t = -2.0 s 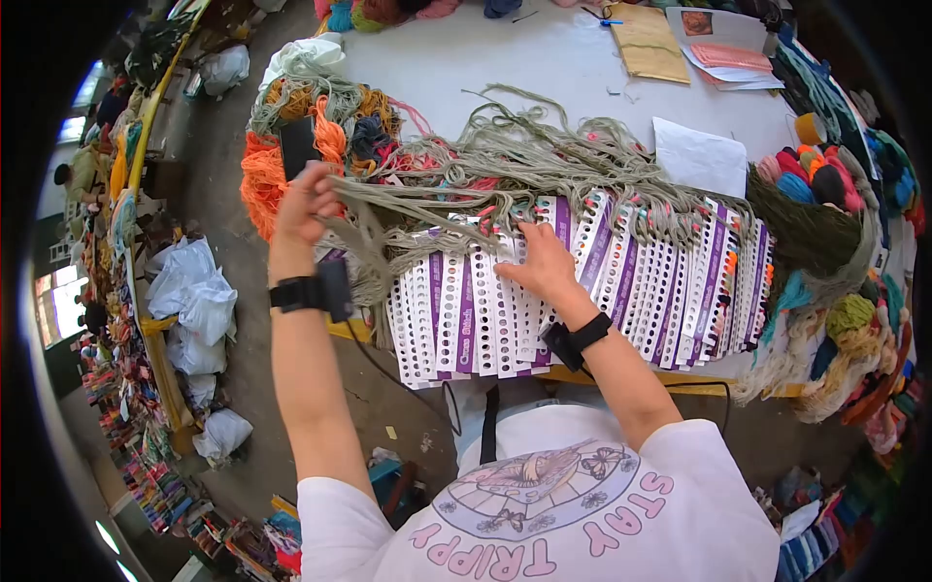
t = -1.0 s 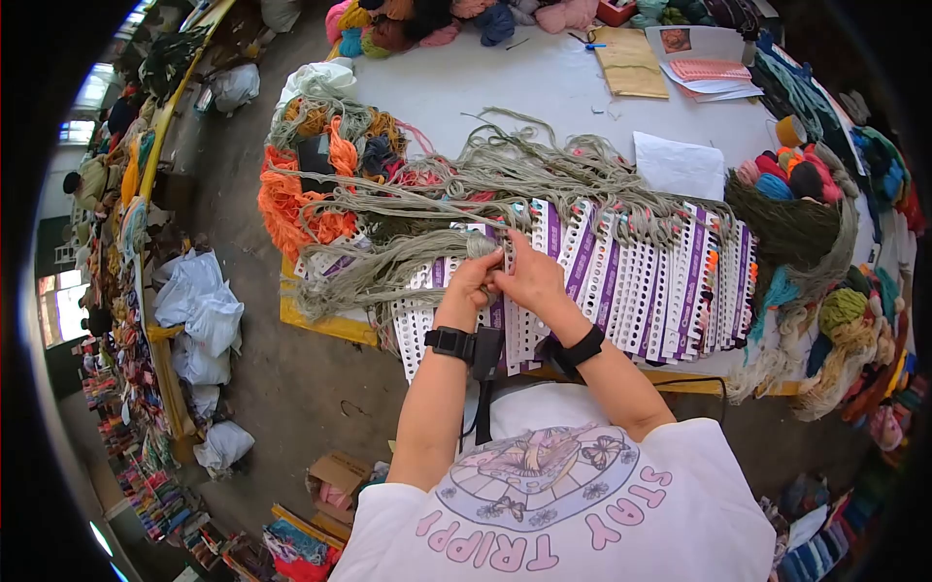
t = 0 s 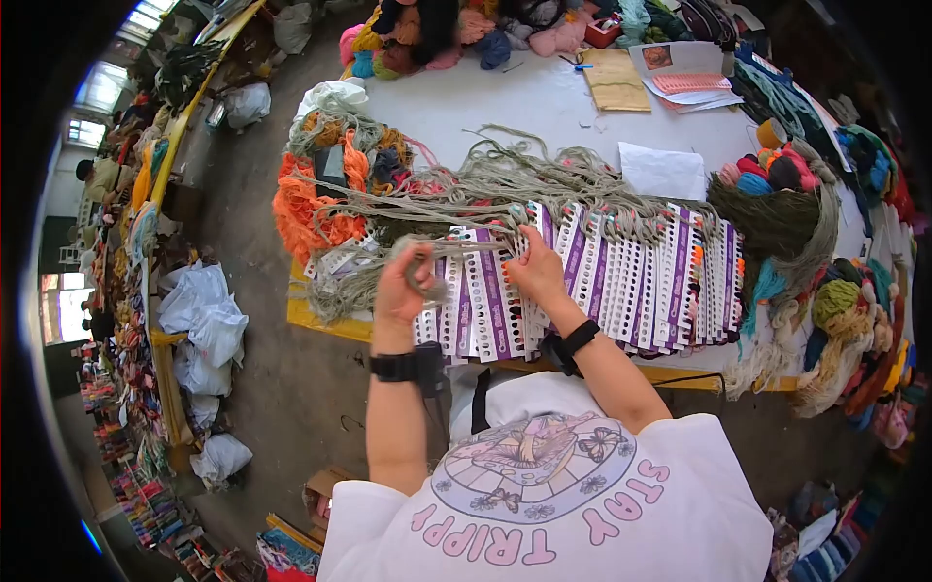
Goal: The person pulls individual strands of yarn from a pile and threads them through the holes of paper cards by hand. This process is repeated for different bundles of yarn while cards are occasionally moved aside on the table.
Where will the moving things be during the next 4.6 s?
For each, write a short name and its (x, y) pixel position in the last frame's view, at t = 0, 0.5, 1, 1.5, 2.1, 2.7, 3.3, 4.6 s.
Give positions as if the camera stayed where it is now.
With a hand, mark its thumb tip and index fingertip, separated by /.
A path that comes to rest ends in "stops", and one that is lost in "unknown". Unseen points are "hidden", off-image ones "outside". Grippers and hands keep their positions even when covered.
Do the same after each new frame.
grey-green yarn bundle: (371, 274) (254, 296) (392, 275) (426, 278) (425, 276) (430, 280) (427, 280) (396, 264)
grey-green yarn strand: (459, 246) (319, 262) hidden hidden hidden hidden hidden hidden
left hand: (409, 246)/(420, 246) (148, 266)/(158, 265) (381, 233)/(405, 222) (495, 226)/(513, 220) (501, 222)/(511, 221) (507, 232)/(518, 228) (497, 232)/(513, 231) (498, 252)/(503, 246)
right hand: (517, 263)/(524, 229) (490, 275)/(496, 239) (473, 246)/(469, 238) (533, 249)/(526, 236) (536, 244)/(528, 239) (538, 248)/(532, 244) (537, 240)/(528, 238) (510, 238)/(494, 249)

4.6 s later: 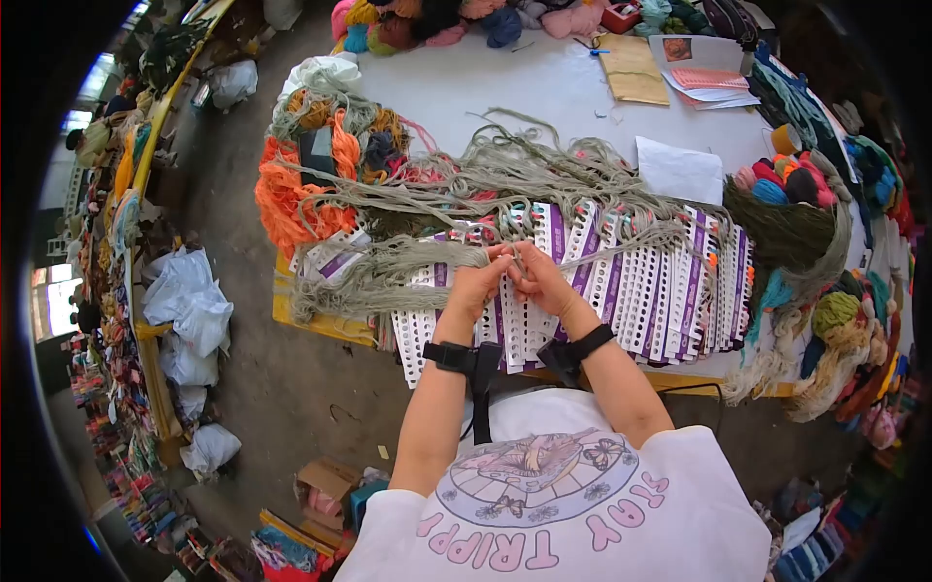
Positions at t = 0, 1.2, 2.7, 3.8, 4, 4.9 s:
grey-green yarn bundle: (393, 268) (390, 266) (379, 262) (362, 279) (317, 291) (406, 278)
grey-green yarn strand: (597, 256) (590, 253) (413, 227) (449, 247) (420, 249) hidden
left hand: (510, 257)/(514, 249) (495, 241)/(493, 247) (466, 257)/(462, 259) (409, 257)/(415, 257) (335, 259)/(342, 271) (455, 234)/(481, 218)
right hand: (525, 243)/(504, 252) (510, 254)/(512, 248) (494, 255)/(497, 240) (506, 261)/(508, 238) stops

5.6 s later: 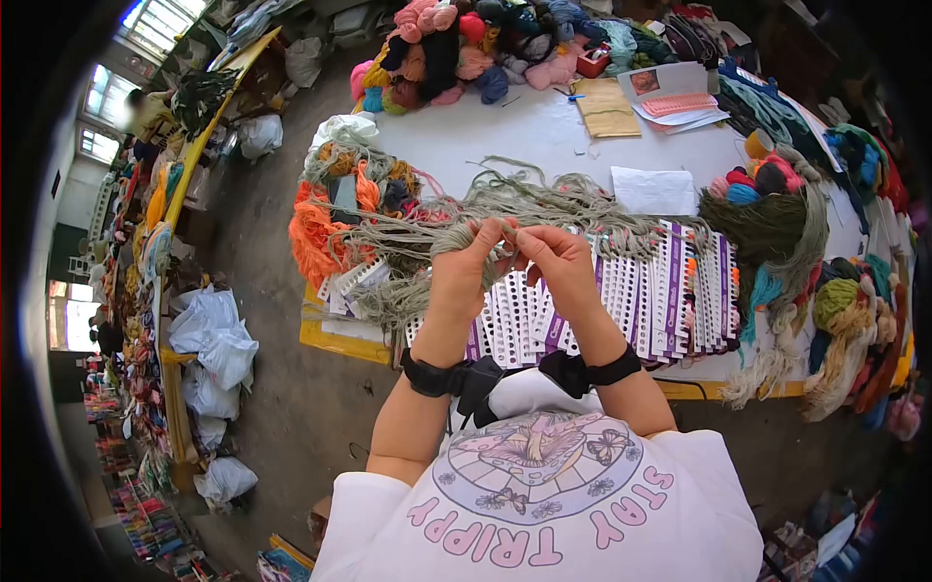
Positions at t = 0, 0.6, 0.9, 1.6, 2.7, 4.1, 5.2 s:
grey-green yarn bundle: (430, 262) (430, 262) (429, 268) (424, 273) (431, 275) (400, 279) (392, 290)
grey-green yarn strand: hidden hidden hidden hidden hidden (527, 265) (546, 260)
left hand: (493, 222)/(507, 222) (493, 228)/(505, 232) (486, 227)/(500, 232) (475, 226)/(495, 227) (483, 240)/(499, 237) (329, 254)/(326, 253) (484, 275)/(487, 273)
right hand: (520, 236)/(511, 239) (521, 240)/(515, 243) (517, 244)/(513, 243) (513, 248)/(508, 240) (510, 261)/(512, 251) (663, 208)/(663, 217) (484, 278)/(481, 275)

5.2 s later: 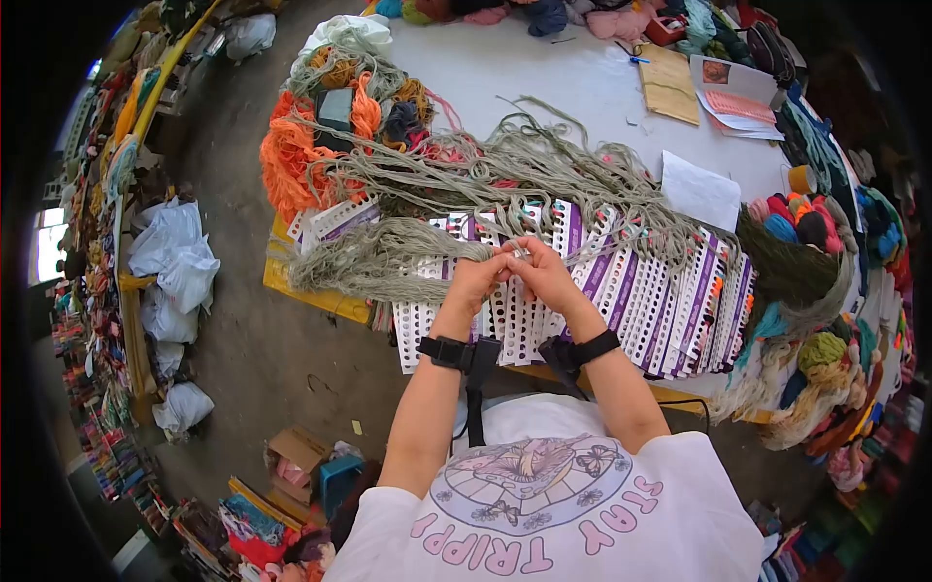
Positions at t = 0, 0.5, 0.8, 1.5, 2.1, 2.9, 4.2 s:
grey-green yarn bundle: (386, 253) (375, 254) (375, 253) (370, 246) (317, 252) (345, 252) (286, 256)
grey-green yarn strand: (590, 256) (583, 255) (585, 252) (416, 214) (386, 199) (382, 216) (381, 254)
left hand: (509, 254)/(510, 249) (484, 241)/(488, 243) (488, 238)/(485, 241) (386, 186)/(384, 191) (388, 222)/(401, 232) (453, 241)/(451, 248) (301, 238)/(303, 253)
right hand: (510, 260)/(505, 254) (500, 239)/(506, 237) (501, 244)/(505, 240) (480, 257)/(497, 233) outside (449, 264)/(435, 248) (472, 222)/(472, 213)

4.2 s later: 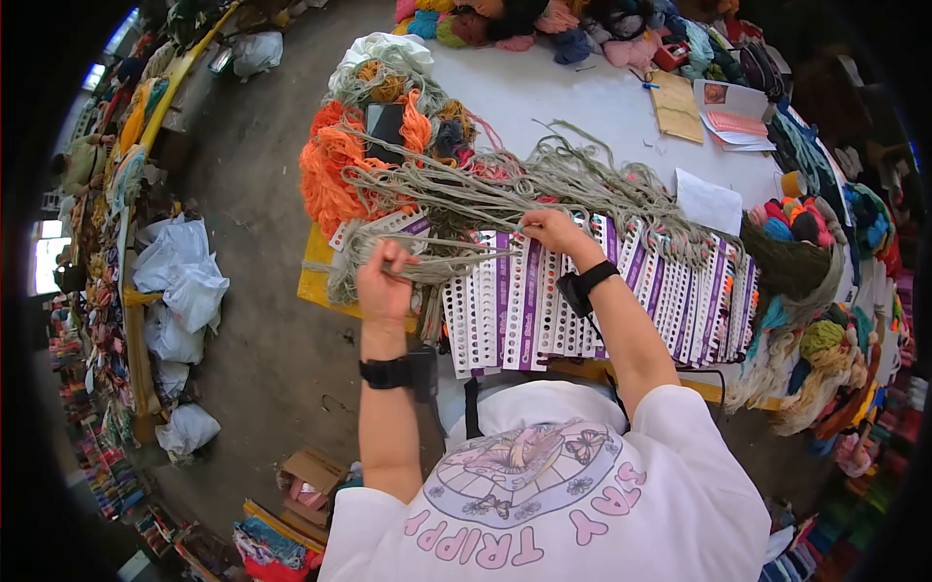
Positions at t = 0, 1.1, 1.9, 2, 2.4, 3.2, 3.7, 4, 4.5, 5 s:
grey-green yarn bundle: (364, 256) (439, 268) (464, 265) (464, 265) (464, 268) (471, 273) (465, 270) (462, 264) (445, 265) (305, 281)
left hand: (380, 240)/(384, 253) (516, 220)/(520, 218) (550, 214)/(554, 215) (546, 216)/(554, 216) (543, 211)/(559, 213) (556, 226)/(563, 226) (543, 217)/(546, 221) (538, 220)/(541, 215) (506, 213)/(511, 217) (198, 271)/(203, 269)
right hand: (527, 232)/(524, 225) (535, 239)/(527, 233) (569, 241)/(562, 230) (568, 240)/(561, 230) (588, 232)/(566, 229) (576, 241)/(565, 241) (563, 243)/(562, 242) (565, 237)/(561, 236) (558, 222)/(550, 222) (782, 281)/(780, 284)

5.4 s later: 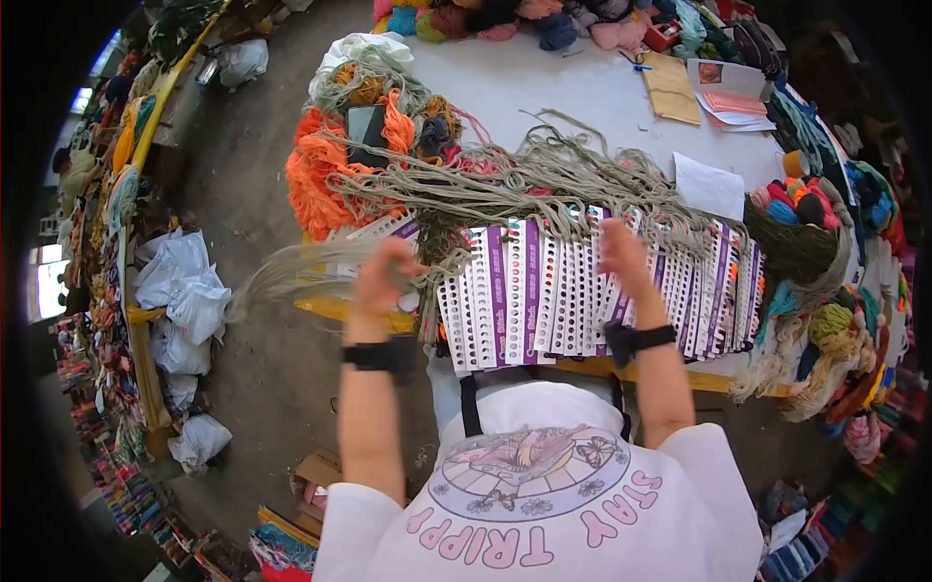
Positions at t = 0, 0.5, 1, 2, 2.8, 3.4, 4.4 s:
grey-green yarn bundle: (313, 265) (401, 252) (400, 251) (386, 252) (376, 272) (378, 281) (292, 306)
grey-green yarn strand: (626, 244) (595, 261) (596, 258) (430, 228) (402, 223) (408, 239) (345, 304)
white and purple punched card: hidden (514, 300) (517, 295) (514, 302) (488, 296) (500, 294) (506, 304)
left hand: (385, 244)/(403, 251) (517, 252)/(518, 248) (513, 246)/(517, 246) (350, 199)/(348, 203) (470, 256)/(469, 258) (480, 254)/(482, 255) (216, 335)/(225, 349)
right hand: (600, 260)/(597, 229) (520, 254)/(522, 245) (528, 248)/(530, 245) (503, 265)/(526, 232) (491, 232)/(490, 224) (504, 219)/(507, 223) (495, 233)/(499, 235)

